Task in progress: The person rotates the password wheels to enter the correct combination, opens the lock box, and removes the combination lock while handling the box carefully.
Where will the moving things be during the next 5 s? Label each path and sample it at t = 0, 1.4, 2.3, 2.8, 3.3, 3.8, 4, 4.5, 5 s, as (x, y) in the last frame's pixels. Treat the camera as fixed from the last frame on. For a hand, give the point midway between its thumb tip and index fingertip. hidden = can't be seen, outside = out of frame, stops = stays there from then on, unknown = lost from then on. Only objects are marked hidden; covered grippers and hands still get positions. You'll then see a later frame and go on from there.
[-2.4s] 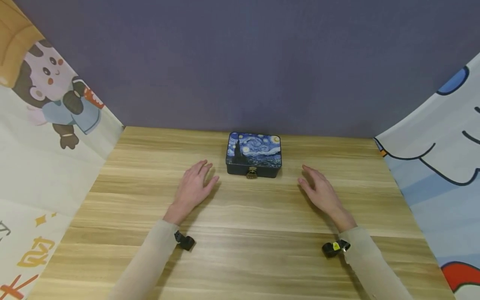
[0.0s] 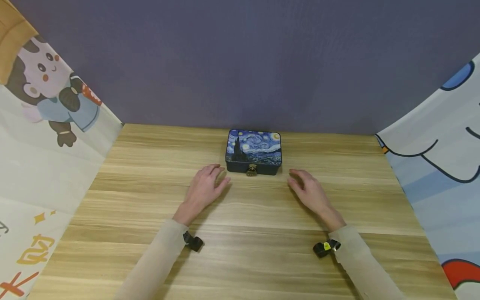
left hand: (228, 174) (233, 175) (238, 176) (239, 177) (242, 178) (244, 179) (245, 179) (247, 178) (249, 178)
right hand: (293, 176) (284, 177) (279, 178) (276, 178) (273, 178) (269, 179) (268, 179) (265, 178) (263, 177)

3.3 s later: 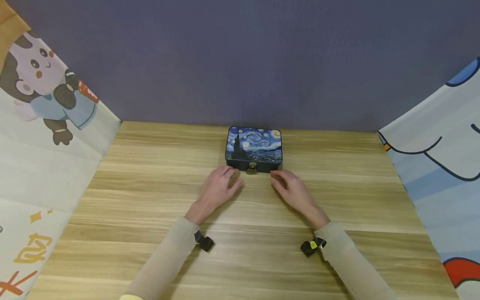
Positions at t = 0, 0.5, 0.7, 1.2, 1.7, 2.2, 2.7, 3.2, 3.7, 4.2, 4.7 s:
left hand: (242, 177) (244, 177) (245, 177) (247, 176) (249, 177) (252, 177) (252, 176) (251, 174) stops
right hand: (274, 176) (270, 177) (268, 177) (265, 176) (263, 175) stops

